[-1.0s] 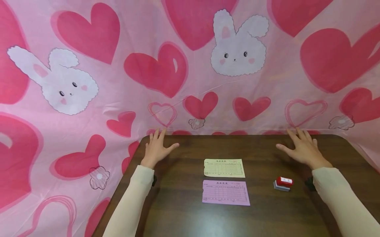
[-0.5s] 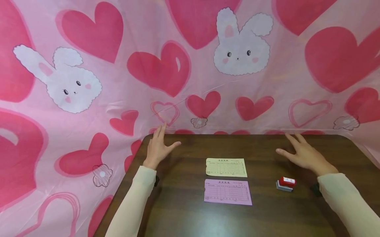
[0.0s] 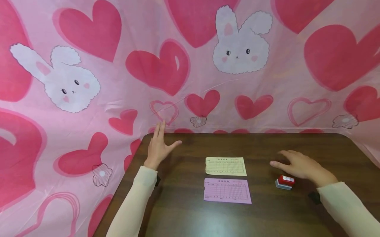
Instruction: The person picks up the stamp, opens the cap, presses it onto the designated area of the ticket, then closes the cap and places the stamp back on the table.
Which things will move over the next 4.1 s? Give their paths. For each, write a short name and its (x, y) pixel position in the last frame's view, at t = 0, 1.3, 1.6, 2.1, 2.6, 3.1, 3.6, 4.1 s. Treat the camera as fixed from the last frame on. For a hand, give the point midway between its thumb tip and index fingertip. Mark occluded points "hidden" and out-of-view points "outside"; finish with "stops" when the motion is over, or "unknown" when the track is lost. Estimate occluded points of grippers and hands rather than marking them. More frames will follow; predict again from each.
red and grey stamp: (285, 182) (282, 182) (272, 176) (255, 162) (246, 153) (242, 150) (239, 152) (238, 156)
left hand: (172, 131) (183, 134) (190, 135) (203, 138) (217, 147) (229, 156) (234, 158) (233, 160)
right hand: (277, 160) (281, 185) (271, 178) (255, 164) (247, 155) (243, 151) (240, 154) (238, 156)

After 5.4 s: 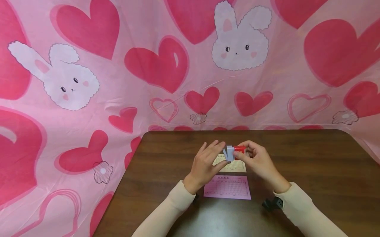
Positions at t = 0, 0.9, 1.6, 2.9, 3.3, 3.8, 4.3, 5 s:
red and grey stamp: (236, 152) (240, 155) (242, 156) (243, 158) (245, 161) (247, 164) stops
flat grey stamp cap: (225, 154) (206, 150) (194, 150) (179, 154) (178, 156) stops
left hand: (227, 155) (206, 151) (195, 151) (179, 156) (178, 158) (176, 162) stops
right hand: (236, 152) (241, 156) (243, 158) (244, 160) (246, 163) (247, 166) stops

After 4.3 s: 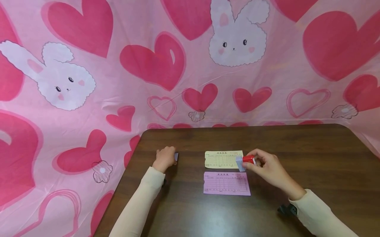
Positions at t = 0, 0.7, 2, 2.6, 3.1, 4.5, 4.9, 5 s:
red and grey stamp: (245, 161) (246, 162) (247, 162) (247, 162) (248, 162) (245, 181) (244, 188) (244, 188)
left hand: (175, 161) (176, 161) (204, 166) (212, 176) (216, 184) (219, 198) stops
right hand: (246, 164) (246, 164) (248, 164) (248, 164) (248, 165) (240, 186) (240, 193) (240, 194)

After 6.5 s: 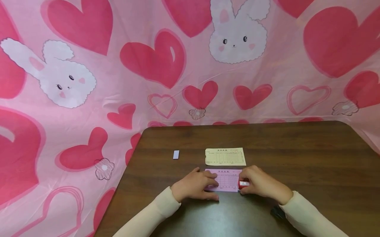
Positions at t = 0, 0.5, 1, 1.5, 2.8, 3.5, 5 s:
red and grey stamp: (243, 185) (244, 185) (244, 184) (244, 184) (250, 175) (250, 175) (255, 171)
purple paper ticket: (227, 180) (227, 180) (227, 180) (227, 180) (224, 181) (199, 183) (179, 175)
left hand: (219, 195) (219, 195) (219, 196) (219, 197) (215, 197) (190, 197) (180, 162)
right hand: (242, 192) (241, 192) (241, 192) (241, 191) (245, 181) (246, 182) (251, 177)

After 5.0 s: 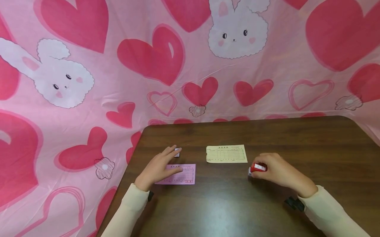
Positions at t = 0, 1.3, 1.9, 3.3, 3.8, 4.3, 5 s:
red and grey stamp: (256, 169) (257, 165) (258, 164) (259, 165) (258, 168) (256, 172) (254, 186)
yellow paper ticket: (226, 154) (226, 154) (226, 154) (229, 161) (231, 168) (231, 174) (231, 181)
left hand: (181, 161) (210, 153) (219, 154) (229, 178) (230, 186) (229, 195) (229, 205)
right hand: (253, 174) (254, 170) (254, 169) (255, 169) (253, 172) (252, 176) (250, 192)

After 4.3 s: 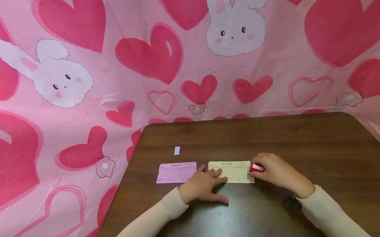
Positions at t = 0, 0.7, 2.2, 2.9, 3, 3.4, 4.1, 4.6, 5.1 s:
red and grey stamp: (255, 169) (254, 183) (248, 185) stops
left hand: (229, 193) (229, 202) stops
right hand: (251, 174) (249, 190) (245, 193) stops

